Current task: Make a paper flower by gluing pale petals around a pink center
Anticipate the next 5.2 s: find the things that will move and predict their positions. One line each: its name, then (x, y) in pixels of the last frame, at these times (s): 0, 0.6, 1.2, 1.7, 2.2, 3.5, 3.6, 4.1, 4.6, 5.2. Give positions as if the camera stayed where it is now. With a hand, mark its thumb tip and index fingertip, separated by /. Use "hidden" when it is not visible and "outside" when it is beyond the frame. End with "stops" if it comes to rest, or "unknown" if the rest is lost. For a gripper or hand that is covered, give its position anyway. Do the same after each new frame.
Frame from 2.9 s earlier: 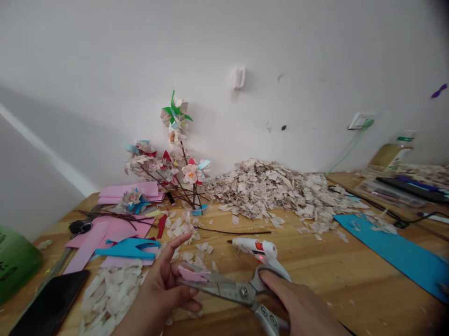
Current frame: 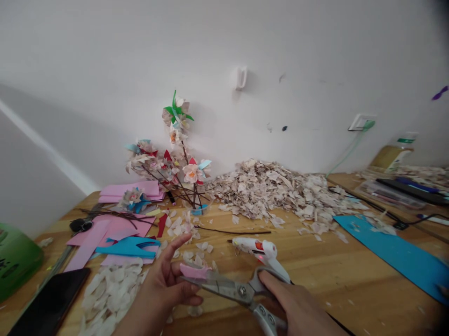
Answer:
left hand: (203, 287)/(188, 236) (205, 283)/(189, 237) (199, 289)/(186, 237) (205, 285)/(187, 238) (198, 287)/(185, 236) (201, 277)/(185, 234) (201, 279)/(185, 234) (200, 283)/(187, 234) (200, 284)/(186, 235) (202, 281)/(187, 234)
right hand: (261, 329)/(257, 302) (269, 326)/(267, 308) (265, 327)/(260, 302) (265, 326)/(265, 308) (265, 325)/(261, 303) (273, 332)/(256, 294) (272, 333)/(256, 296) (259, 329)/(253, 293) outside/(251, 302) (258, 328)/(261, 311)

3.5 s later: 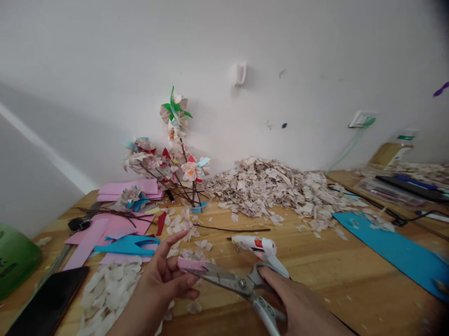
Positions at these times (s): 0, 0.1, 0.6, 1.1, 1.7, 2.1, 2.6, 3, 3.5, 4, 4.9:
right hand: (272, 328)/(255, 291) (271, 330)/(255, 293) (257, 325)/(252, 290) outside/(250, 299) (257, 324)/(260, 308) (262, 331)/(255, 290) (258, 331)/(257, 305) (257, 323)/(261, 306) (260, 324)/(259, 304) (263, 322)/(257, 291) (269, 322)/(263, 301)

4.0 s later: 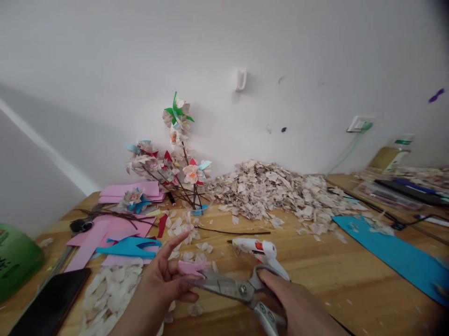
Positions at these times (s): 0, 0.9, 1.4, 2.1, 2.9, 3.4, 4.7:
right hand: (264, 325)/(258, 294) (270, 325)/(264, 304) (274, 330)/(270, 306) (272, 335)/(253, 282) (267, 325)/(271, 312) (264, 333)/(253, 294) (264, 328)/(269, 312)

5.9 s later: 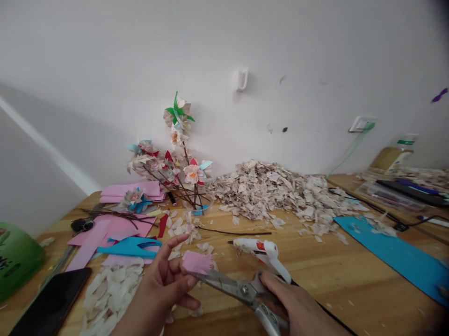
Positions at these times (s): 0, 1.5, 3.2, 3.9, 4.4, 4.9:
left hand: (201, 276)/(185, 235) (201, 275)/(182, 242) (200, 272)/(179, 242) (203, 275)/(178, 244) stops
right hand: (262, 332)/(259, 305) (260, 327)/(257, 306) (262, 333)/(252, 290) (266, 329)/(259, 307) (261, 331)/(256, 307) (260, 331)/(260, 312)

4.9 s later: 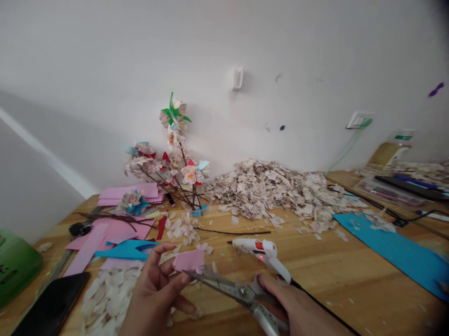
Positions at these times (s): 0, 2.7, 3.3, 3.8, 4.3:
silver scissors: (243, 292) hidden (296, 252) (292, 254) (286, 248)
small pink paper piece: (189, 260) (180, 246) (196, 259) (191, 257) (188, 278)
left hand: (198, 273)/(173, 248) (177, 255)/(162, 228) (194, 271)/(190, 237) (187, 261)/(185, 254) (190, 270)/(188, 273)

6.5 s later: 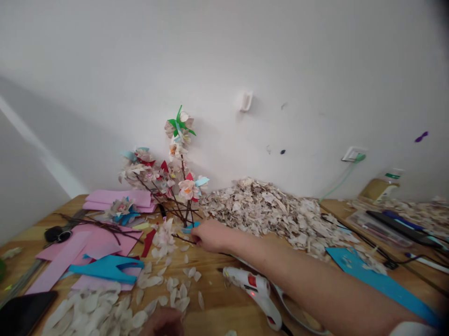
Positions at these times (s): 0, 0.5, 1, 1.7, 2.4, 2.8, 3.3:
small pink paper piece: hidden hidden hidden (220, 311) (219, 321) hidden hidden
pale flower with pink center on twig: (166, 235) (158, 174) (195, 259) (205, 271) (206, 274) (205, 277) (204, 277)
right hand: (194, 246)/(196, 243) (188, 205)/(186, 204) outside/(213, 331) outside outside outside outside

